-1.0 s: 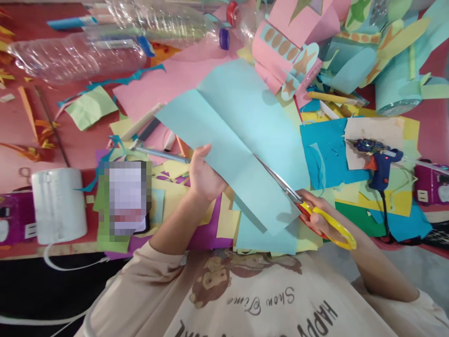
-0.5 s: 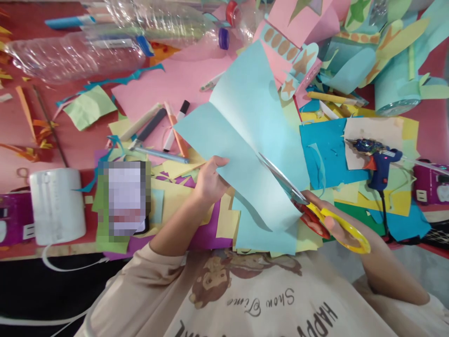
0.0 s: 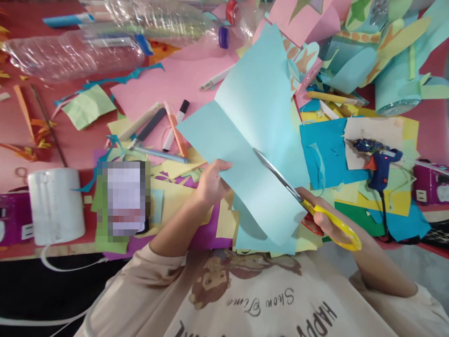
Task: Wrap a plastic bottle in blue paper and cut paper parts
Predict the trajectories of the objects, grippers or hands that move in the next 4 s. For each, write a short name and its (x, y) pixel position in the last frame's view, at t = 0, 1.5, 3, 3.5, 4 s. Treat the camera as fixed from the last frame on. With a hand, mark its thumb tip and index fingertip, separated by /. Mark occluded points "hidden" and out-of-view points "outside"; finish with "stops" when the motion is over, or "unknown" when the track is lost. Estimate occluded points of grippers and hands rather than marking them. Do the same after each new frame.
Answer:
yellow and red scissors: (304, 203) (305, 203) hidden hidden (296, 199)
light blue paper sheet: (251, 139) (252, 141) (259, 140) (262, 144) (265, 143)
left hand: (231, 166)/(237, 161) (221, 148)/(225, 143) (227, 153)/(227, 147) (236, 157)/(230, 156) (239, 160)/(234, 160)

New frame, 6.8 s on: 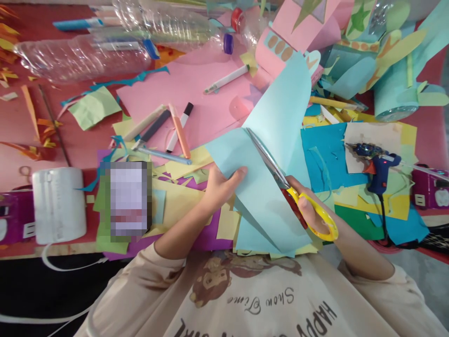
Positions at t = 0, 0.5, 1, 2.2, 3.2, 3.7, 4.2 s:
yellow and red scissors: (291, 191) (307, 195) (313, 206) (317, 199) (312, 200) (312, 201) (345, 180)
light blue paper sheet: (270, 145) (279, 141) (272, 151) (279, 161) (278, 161) (269, 142) (238, 134)
left hand: (245, 168)/(242, 168) (204, 142)/(233, 131) (246, 161)/(253, 161) (243, 185)/(261, 163) (242, 187)/(261, 165) (234, 178)/(249, 155) (195, 141)/(194, 129)
right hand: (295, 197)/(283, 197) (314, 208)/(291, 198) (314, 221)/(299, 211) (323, 215)/(313, 207) (315, 218)/(306, 209) (309, 220)/(302, 207) (332, 181)/(340, 172)

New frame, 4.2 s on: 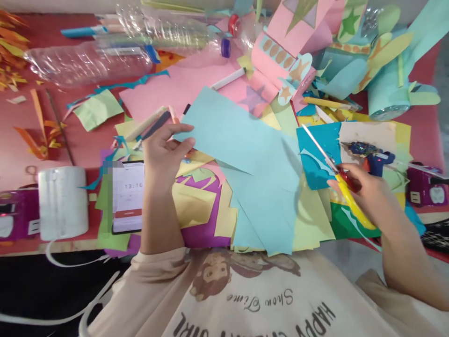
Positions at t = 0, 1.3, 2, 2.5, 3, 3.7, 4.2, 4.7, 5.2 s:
light blue paper sheet: (235, 134) (284, 143) (285, 147) (285, 147) (285, 147) (285, 147) (287, 146) stops
clear bottle with purple cap: (175, 31) (175, 31) (175, 31) (181, 33) (214, 73) (264, 135) (269, 133) (268, 135) (260, 132)
left hand: (194, 140)/(193, 129) (222, 158)/(227, 152) (190, 111)/(199, 100) (189, 66)/(177, 10) unknown
right hand: (328, 179)/(336, 171) (343, 155)/(362, 126) (247, 180)/(244, 168) (247, 183)/(242, 169) (249, 180)/(243, 169) (273, 149)/(265, 140) (275, 147)/(270, 143) (274, 148)/(268, 144) (266, 159)/(265, 136)

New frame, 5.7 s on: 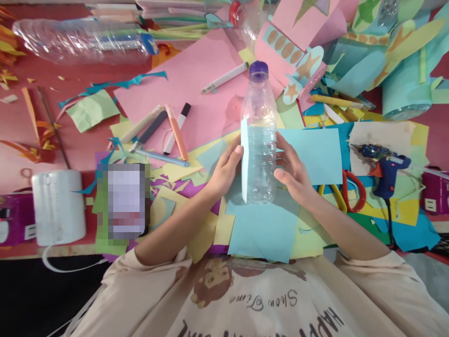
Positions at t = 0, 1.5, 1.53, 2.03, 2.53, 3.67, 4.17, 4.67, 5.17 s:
light blue paper sheet: (289, 155) (281, 158) (281, 159) (276, 162) (267, 161) (259, 160) (257, 159) (252, 160) (251, 159)
clear bottle with purple cap: (259, 137) (258, 141) (258, 141) (256, 143) (255, 142) (254, 139) (256, 141) (250, 137) (249, 139)
left hand: (238, 145)/(253, 136) (250, 156)/(252, 125) (250, 156)/(252, 125) (251, 157)/(251, 125) (252, 158)/(247, 123) (245, 152)/(252, 131) (247, 153)/(260, 143) (242, 157)/(254, 143) (236, 145)/(254, 149)
right hand: (272, 170)/(273, 132) (261, 178)/(268, 137) (261, 178)/(268, 138) (259, 181)/(266, 140) (263, 180)/(254, 154) (266, 175)/(255, 154) (266, 174)/(257, 153) (262, 180)/(259, 160) (261, 176)/(260, 160)

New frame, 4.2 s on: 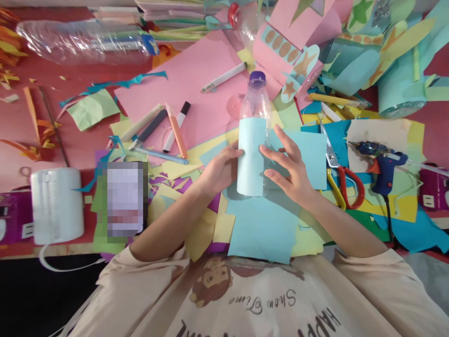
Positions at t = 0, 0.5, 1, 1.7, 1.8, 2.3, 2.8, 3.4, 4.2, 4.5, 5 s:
light blue paper sheet: (256, 156) (251, 157) (250, 156) (248, 158) (248, 159) (247, 160) (248, 161) (250, 155) (256, 162) (249, 160) (248, 159)
clear bottle with purple cap: (254, 136) (249, 132) (248, 135) (245, 135) (245, 136) (244, 136) (245, 136) (235, 129) (246, 137) (244, 136) (243, 133)
left hand: (245, 149)/(259, 140) (241, 153)/(253, 141) (234, 141)/(253, 147) (238, 149)/(252, 147) (238, 150)/(251, 146) (243, 154)/(247, 146) (244, 153)/(247, 144) (240, 146)/(239, 138) (254, 155)/(246, 139) (253, 153)/(245, 138) (235, 142)/(251, 143)
right hand: (265, 170)/(256, 149) (261, 176)/(257, 156) (260, 173)/(259, 156) (262, 176)/(259, 151) (262, 176)/(259, 150) (261, 175)/(258, 160) (259, 176)/(259, 172) (283, 143)/(280, 149) (292, 152)/(289, 138) (264, 182)/(259, 152) (257, 180)/(258, 142)

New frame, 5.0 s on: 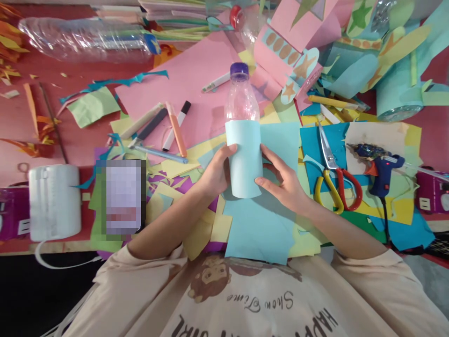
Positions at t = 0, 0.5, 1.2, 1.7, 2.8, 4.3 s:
light blue paper sheet: (247, 159) (246, 155) (244, 151) (245, 153) (255, 165) (252, 165)
clear bottle with purple cap: (243, 133) (239, 129) (235, 126) (236, 128) (254, 138) (253, 145)
left hand: (235, 142)/(251, 144) (237, 146)/(255, 146) (236, 145)/(249, 144) (238, 146)/(245, 144) (259, 167)/(254, 143) (259, 165)/(244, 121)
right hand: (256, 180)/(258, 142) (261, 176)/(259, 148) (261, 170)/(255, 152) (266, 166)/(265, 146) (268, 169)/(275, 177) (265, 162)/(272, 173)

